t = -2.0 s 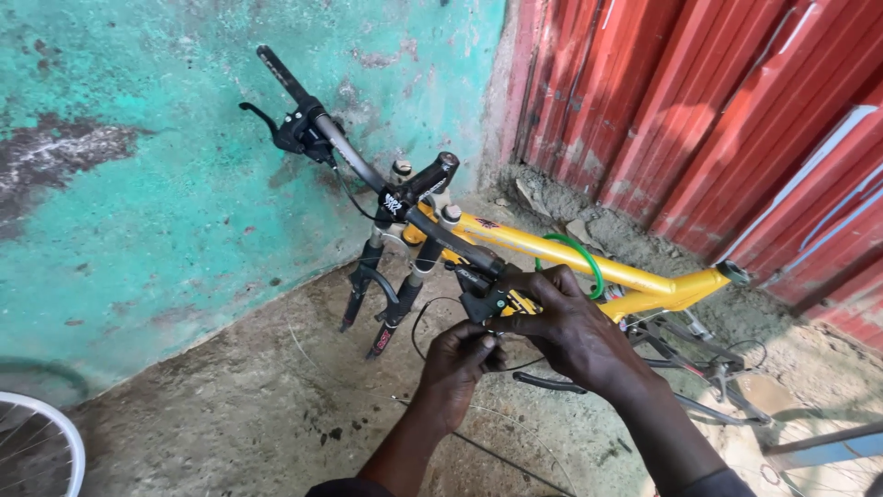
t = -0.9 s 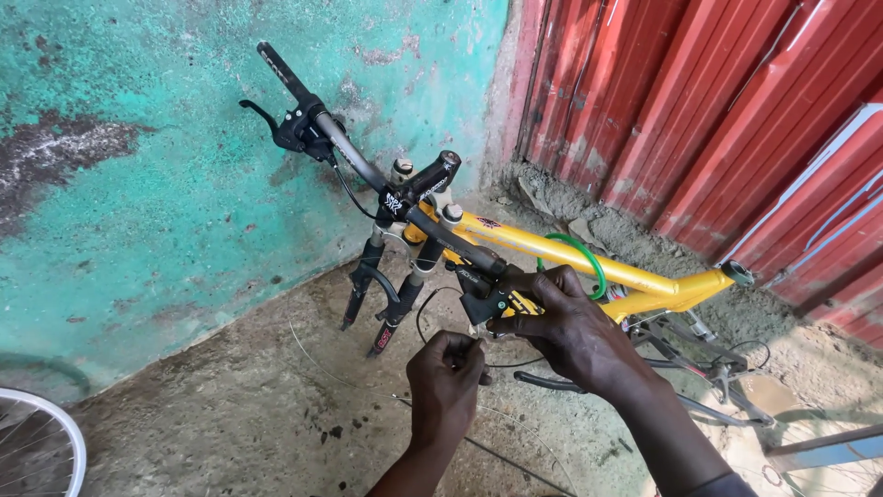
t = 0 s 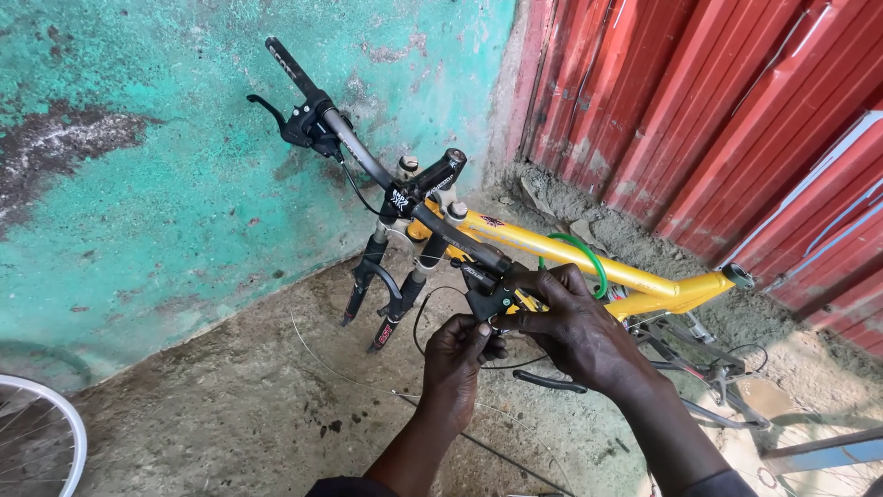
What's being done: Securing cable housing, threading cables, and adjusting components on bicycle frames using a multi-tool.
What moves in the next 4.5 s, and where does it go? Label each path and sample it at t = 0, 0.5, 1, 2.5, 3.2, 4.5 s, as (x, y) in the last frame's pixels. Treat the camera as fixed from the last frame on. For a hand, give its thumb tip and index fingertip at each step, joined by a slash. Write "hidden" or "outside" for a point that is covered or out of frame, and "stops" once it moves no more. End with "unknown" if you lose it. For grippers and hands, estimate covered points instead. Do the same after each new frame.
right hand: (524, 326)/(487, 324) (523, 329)/(493, 327) (533, 329)/(492, 322) (519, 330)/(496, 325) (507, 340)/(494, 331) (540, 340)/(491, 329)

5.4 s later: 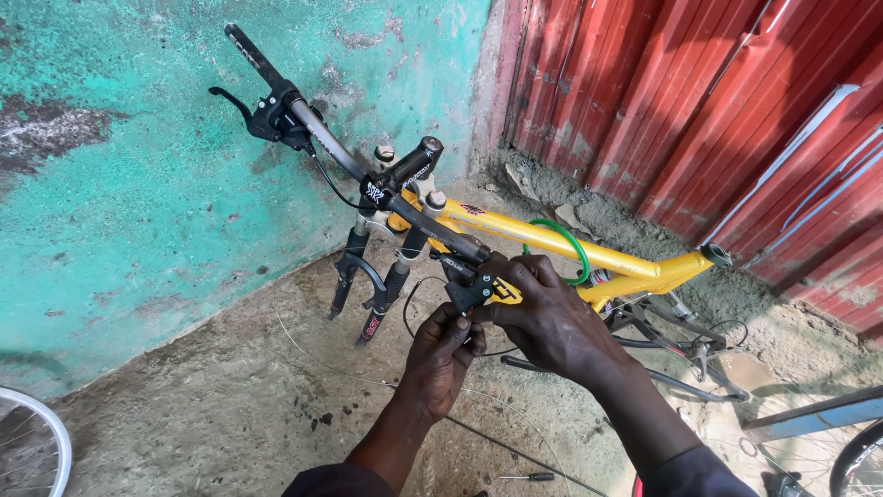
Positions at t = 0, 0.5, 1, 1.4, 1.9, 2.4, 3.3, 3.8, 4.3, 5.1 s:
left hand: (467, 317)/(472, 309) (466, 316)/(468, 314) (467, 314)/(468, 308) (470, 315)/(474, 311) (472, 311)/(476, 309) (469, 314)/(464, 307) (471, 313)/(461, 312) (467, 314)/(454, 312) (448, 299)/(450, 298) (447, 289)/(449, 295)
right hand: (507, 324)/(470, 317) (495, 323)/(466, 317) (526, 310)/(469, 308) (526, 319)/(472, 311) (505, 307)/(476, 318) (503, 311)/(473, 321) stops

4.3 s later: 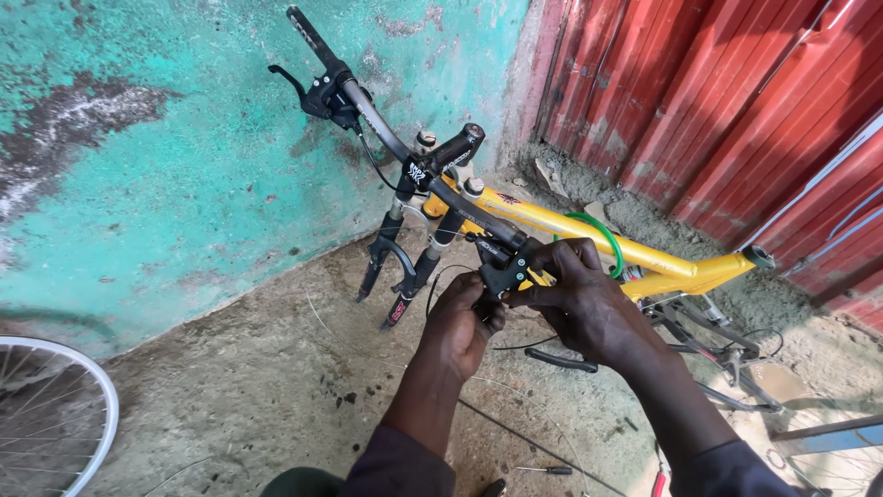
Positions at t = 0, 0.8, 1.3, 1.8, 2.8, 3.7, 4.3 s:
brake cable with black housing: (433, 286) (434, 281) (426, 287) (428, 280) (408, 294) (421, 291) (424, 335)
left hand: (481, 283)/(483, 283) (481, 274)/(483, 280) (483, 278)/(481, 284) (480, 266)/(478, 274) (478, 265)/(471, 275) (474, 263)/(477, 273) (392, 233)/(394, 238)
right hand: (534, 303)/(518, 305) (536, 300)/(512, 304) (540, 292)/(514, 299) (536, 284)/(522, 300) (543, 288)/(520, 301) (530, 290)/(521, 288) (515, 337)/(539, 279)

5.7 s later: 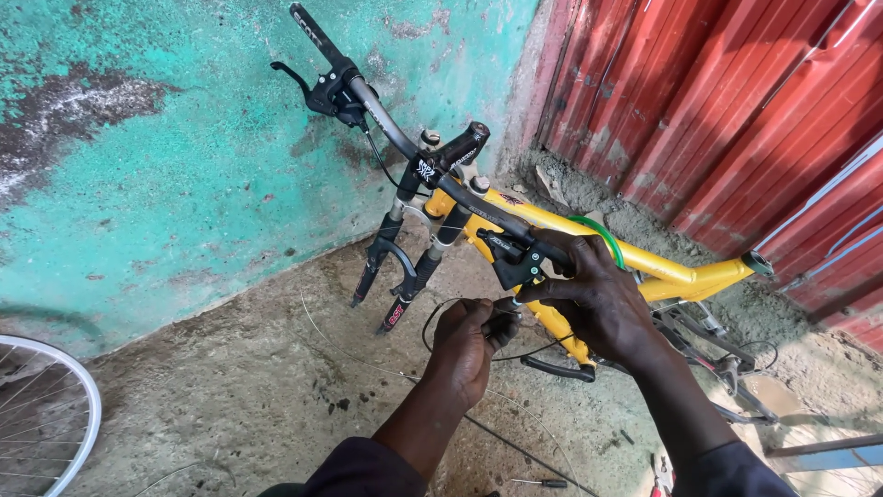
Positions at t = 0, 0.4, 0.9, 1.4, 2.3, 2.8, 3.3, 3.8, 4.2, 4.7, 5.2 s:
brake cable with black housing: (428, 322) (418, 325) (420, 315) (444, 303) (534, 343) (556, 344) (545, 348) (531, 343) (528, 337) (521, 343) (531, 343)
left hand: (489, 302)/(491, 307) (483, 300)/(484, 308) (482, 292)/(489, 303) (485, 303)/(501, 306) (516, 293)/(515, 307) (494, 307)/(498, 313) (520, 299)/(511, 312) (524, 309)/(511, 322) (500, 290)/(493, 307) (497, 285)/(487, 300) (497, 277)/(485, 291)
right hand: (540, 295)/(527, 294) (533, 295)/(512, 291) (528, 299)/(510, 293) (522, 288)/(507, 282) (534, 277)/(550, 243) (455, 310)/(462, 292) (444, 306)/(447, 298) (397, 275)/(384, 219) (339, 263)/(339, 210) (357, 261)/(355, 219) (381, 272)/(394, 211)

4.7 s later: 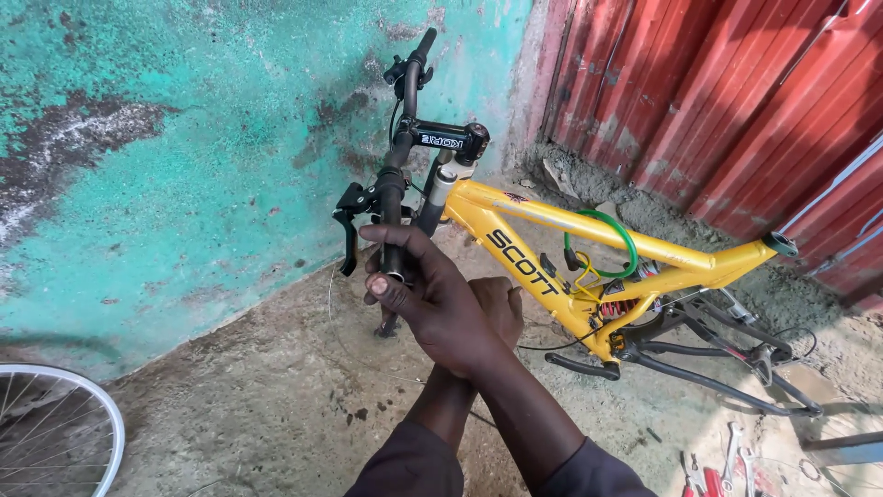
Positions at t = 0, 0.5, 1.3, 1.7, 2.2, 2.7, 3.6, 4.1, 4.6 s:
brake cable with black housing: (546, 348) (560, 348) (693, 417) (643, 381) (597, 353) (609, 343) stops
folding multi-tool: outside outside outside outside outside outside (617, 412) (664, 397) (676, 400)
left hand: (518, 288)/(508, 304) (518, 281)/(505, 296) (695, 331)/(671, 357) (657, 340)/(643, 345) (573, 399)/(566, 406) (551, 440)/(530, 434) (629, 399)/(626, 398) (671, 383)/(654, 385) (652, 385)/(651, 387)
right hand: (373, 277)/(368, 233) (400, 287)/(408, 221) (690, 348)/(677, 344) (763, 299)/(752, 304) (669, 362)/(659, 362) (577, 494)/(571, 475) (665, 481)/(665, 462) (672, 395)/(667, 392) (680, 395)/(684, 395)

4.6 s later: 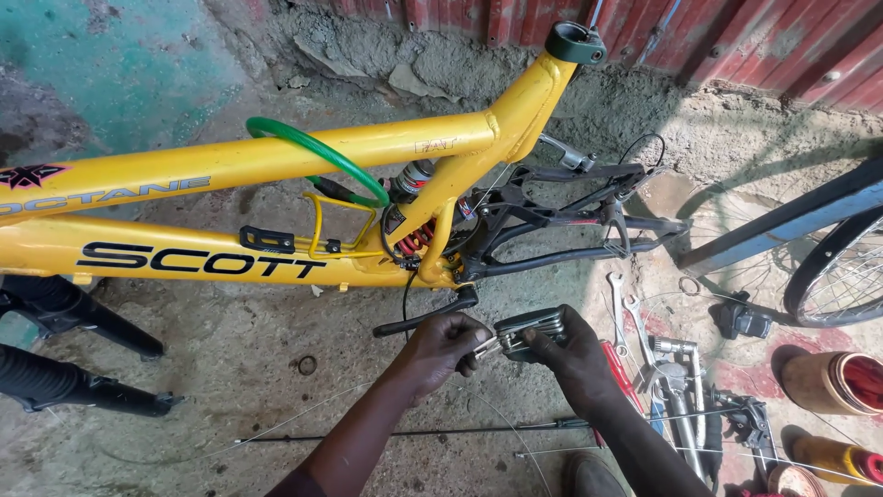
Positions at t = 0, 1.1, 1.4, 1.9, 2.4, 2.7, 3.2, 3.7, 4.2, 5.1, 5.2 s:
yellow bicycle frame with handlebar: (225, 162) (225, 162) (225, 162) (225, 162) (238, 169) (275, 301) (288, 346) (254, 350) stops
folding multi-tool: (527, 333) (502, 374) (506, 375) (538, 323) (648, 275) (729, 236) (583, 114) (493, 118) (421, 154) (451, 189) (453, 191)
left hand: (486, 339)/(489, 338) (478, 371)/(484, 366) (477, 361)/(489, 366) (485, 311)/(497, 300) (417, 173)/(349, 140) (478, 283)/(407, 252) (452, 303)/(426, 303) (487, 320)/(426, 304) (374, 184)/(333, 159) (382, 150)/(377, 145) (375, 142)/(375, 141)
right hand: (525, 334)/(531, 329) (485, 375)/(488, 366) (482, 381)/(495, 382) (524, 339)/(531, 302) (646, 282)/(644, 271) (693, 280)/(708, 245) (560, 134)/(562, 136) (466, 108)/(466, 110) (380, 152)/(367, 137) (406, 200)/(408, 156) (403, 197)/(409, 156)

